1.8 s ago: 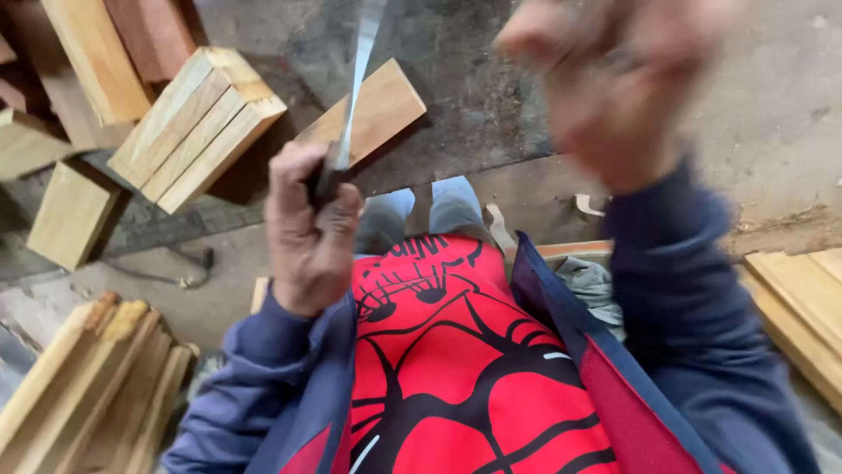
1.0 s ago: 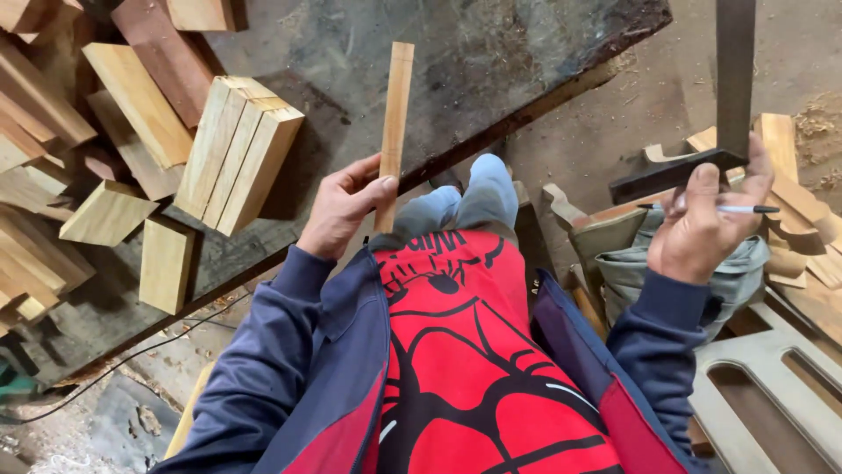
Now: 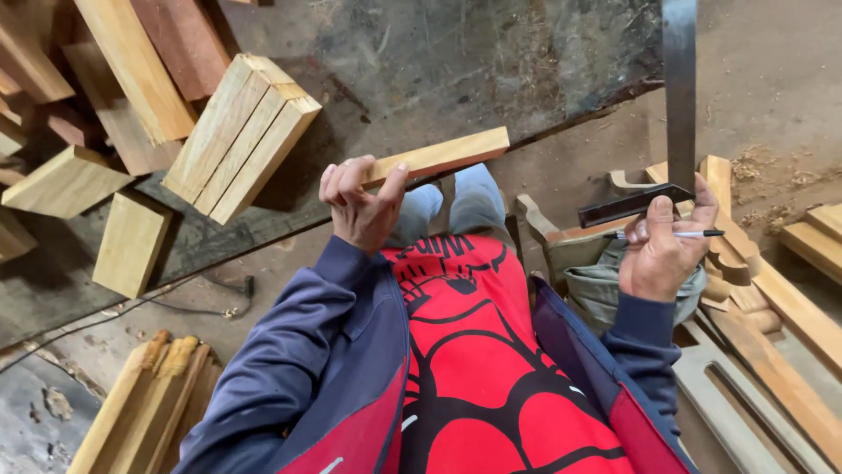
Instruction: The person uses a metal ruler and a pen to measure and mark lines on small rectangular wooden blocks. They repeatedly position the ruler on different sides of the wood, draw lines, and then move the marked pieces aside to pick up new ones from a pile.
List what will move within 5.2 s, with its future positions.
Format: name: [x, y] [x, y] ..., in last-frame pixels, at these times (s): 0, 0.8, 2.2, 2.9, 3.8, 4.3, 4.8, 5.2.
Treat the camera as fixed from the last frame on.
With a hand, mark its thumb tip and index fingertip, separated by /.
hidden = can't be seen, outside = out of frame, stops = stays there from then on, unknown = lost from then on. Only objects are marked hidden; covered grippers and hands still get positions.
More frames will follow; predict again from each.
metal try square with black handle: [680, 125] [388, 75] [403, 65] [404, 68] [408, 69] [407, 70] [395, 57] [370, 48]
ballpoint pen: [674, 234] [475, 136] [479, 123] [478, 124] [479, 123] [479, 124] [471, 93] [462, 60]
small rectangular wooden block: [432, 158] [405, 117] [408, 109] [407, 110] [410, 106] [410, 106] [401, 106] [374, 118]
left hand: [392, 169]/[400, 167] [456, 162]/[400, 92] [442, 135]/[434, 94] [441, 137]/[431, 95] [440, 138]/[430, 98] [440, 139]/[429, 97] [444, 131]/[431, 90] [425, 120]/[418, 83]
right hand: [662, 196]/[691, 182] [446, 130]/[451, 117] [452, 112]/[445, 118] [453, 112]/[447, 120] [456, 111]/[448, 123] [453, 112]/[445, 118] [474, 104]/[459, 106] [453, 54]/[446, 33]

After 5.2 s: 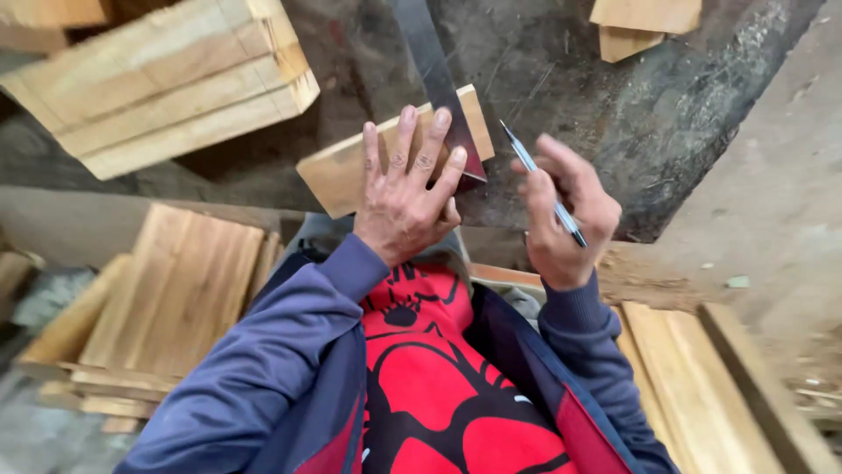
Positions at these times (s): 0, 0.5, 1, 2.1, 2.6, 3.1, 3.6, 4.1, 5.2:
metal try square with black handle: [434, 72] [435, 82] [439, 87] [609, 124] [691, 310] [514, 215] [508, 218] stops
ballpoint pen: [542, 184] [491, 146] [498, 179] hidden hidden [602, 168] [561, 146] stops
small rectangular wooden block: [395, 151] [383, 158] [385, 161] [400, 154] [426, 176] [447, 194] [456, 181] stops
left hand: [454, 192]/[466, 149] [440, 195]/[456, 154] [439, 200]/[454, 156] [427, 199]/[361, 98] [421, 189]/[414, 183] [443, 173]/[439, 157] [458, 162]/[450, 147] stops
right hand: [537, 170]/[541, 142] [481, 136]/[475, 125] [483, 172]/[481, 167] [603, 219]/[603, 203] [703, 331]/[725, 311] [553, 168]/[541, 148] [520, 151]/[511, 133] stops

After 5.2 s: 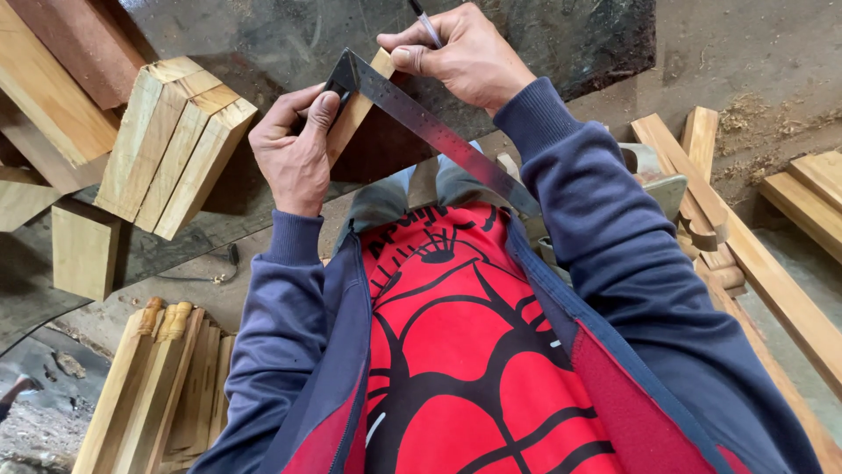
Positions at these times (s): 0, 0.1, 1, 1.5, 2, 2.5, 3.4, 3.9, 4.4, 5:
metal try square with black handle: [414, 117] [415, 117] [409, 119] [413, 120] [411, 117] [400, 116] [350, 93] [788, 97] [667, 134] [467, 54]
ballpoint pen: [429, 26] [428, 25] [417, 65] [419, 66] [418, 72] [433, 112] [421, 38] [808, 254] [638, 257] [516, 163]
small rectangular wooden block: [347, 115] [349, 115] [343, 116] [347, 113] [348, 111] [342, 113] [317, 112] [321, 162] [346, 139] [332, 122]
left hand: [333, 95]/[328, 88] [334, 94]/[330, 89] [328, 95]/[322, 89] [327, 95]/[324, 89] [332, 95]/[325, 89] [326, 93]/[321, 89] [283, 93]/[279, 85] [309, 79]/[421, 58] [348, 130]/[329, 139] [337, 136]/[322, 104]
right hand: [390, 57]/[381, 44] [389, 57]/[382, 44] [396, 70]/[390, 50] [398, 70]/[391, 54] [399, 76]/[394, 64] [399, 107]/[409, 110] [378, 28]/[377, 11] [774, 199]/[757, 166] [632, 219]/[632, 224] [493, 143]/[489, 129]

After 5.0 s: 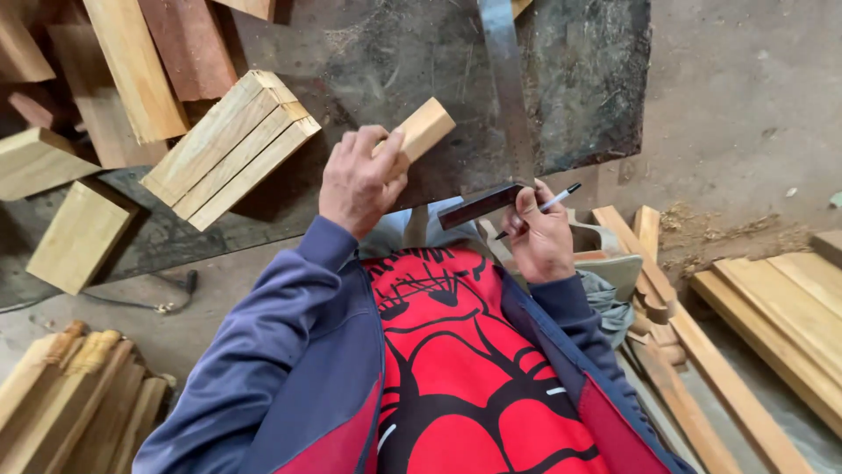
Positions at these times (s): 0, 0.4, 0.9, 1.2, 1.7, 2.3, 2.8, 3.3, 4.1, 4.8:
metal try square with black handle: [514, 118] [480, 122] [660, 97] [662, 111] [713, 193] [488, 161] [471, 122] [475, 116] stops
ballpoint pen: [542, 208] [520, 199] [636, 193] [640, 208] [711, 281] [523, 133] [515, 136] stops
small rectangular wooden block: [401, 149] [402, 155] [400, 161] [401, 153] [433, 159] [421, 134] [425, 131] [431, 123] stops
left hand: [401, 162]/[399, 133] [407, 175]/[405, 147] [403, 133]/[446, 159] [390, 146]/[430, 147] [424, 184]/[428, 164] [445, 136]/[455, 131] [439, 97]/[436, 90] stops
right hand: [525, 189]/[521, 179] [500, 186]/[497, 177] [628, 173]/[630, 172] [636, 184]/[629, 181] [680, 253]/[695, 248] [498, 121]/[490, 120] [487, 127]/[490, 118] [488, 122]/[492, 113] stops

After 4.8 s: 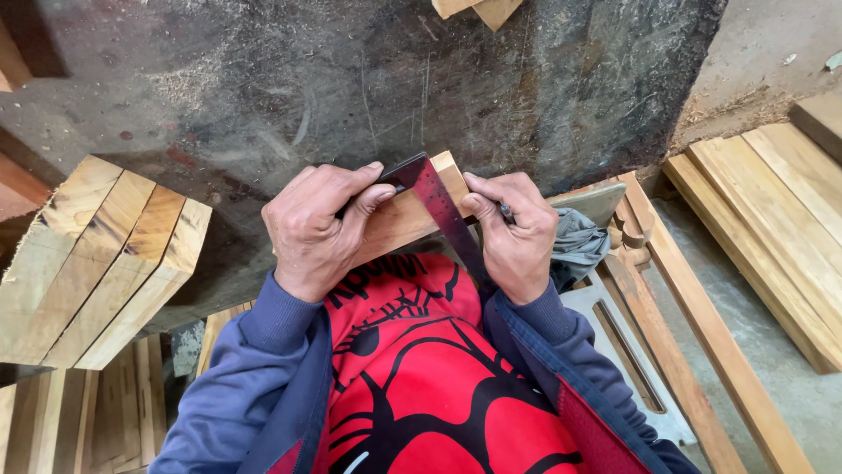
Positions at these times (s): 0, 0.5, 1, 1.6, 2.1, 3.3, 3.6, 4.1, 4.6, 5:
metal try square with black handle: [447, 215] [445, 214] [444, 213] [443, 215] [444, 217] [441, 229] [444, 230] [444, 232] [444, 242] [459, 251]
ballpoint pen: [505, 212] [505, 213] [504, 212] [505, 213] [544, 221] [484, 251] [500, 272] [550, 307] [506, 233] [613, 371]
small rectangular wooden block: [384, 217] [382, 218] [381, 218] [382, 219] [382, 220] [375, 238] [380, 238] [378, 242] [380, 250] [383, 294]
left hand: [386, 182]/[384, 169] [384, 180]/[383, 169] [386, 182]/[384, 169] [385, 182]/[384, 169] [390, 184]/[383, 174] [389, 191]/[380, 186] [394, 192]/[380, 185] [391, 195]/[380, 188] [389, 202]/[382, 194] [338, 253]/[330, 251]
right hand: [466, 191]/[468, 176] [465, 191]/[466, 175] [464, 190]/[466, 176] [465, 192]/[467, 179] [521, 186]/[509, 162] [473, 253]/[473, 241] [488, 269]/[484, 259] [541, 283]/[521, 284] [465, 220]/[468, 215] [582, 319]/[571, 303]

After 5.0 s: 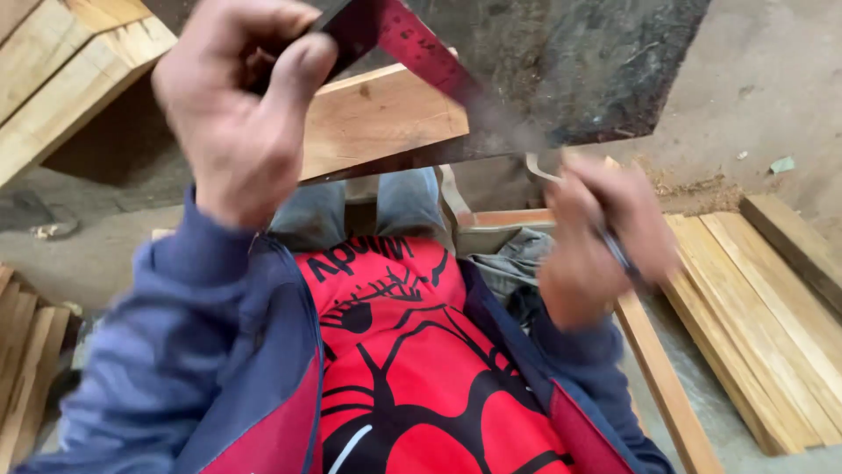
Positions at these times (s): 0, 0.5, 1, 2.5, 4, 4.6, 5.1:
metal try square with black handle: [454, 82] [746, 128] [425, 45] [406, 36] [409, 19] stops
ballpoint pen: [610, 244] [652, 293] [481, 178] [484, 173] [495, 172] [506, 178] [495, 162]
small rectangular wooden block: [355, 125] [359, 114] [330, 124] [334, 117] [339, 113] stops
left hand: [316, 34]/[306, 35] [380, 175]/[356, 54] [399, 197]/[362, 112] [385, 166]/[409, 119] [386, 150]/[418, 116] [401, 159]/[418, 116] [396, 151]/[414, 111]
right hand: [583, 169]/[571, 163] [642, 250]/[644, 253] [433, 162]/[441, 160] [418, 166]/[424, 158] [461, 141]/[470, 139] [471, 144]/[481, 142] [435, 141]/[427, 138]

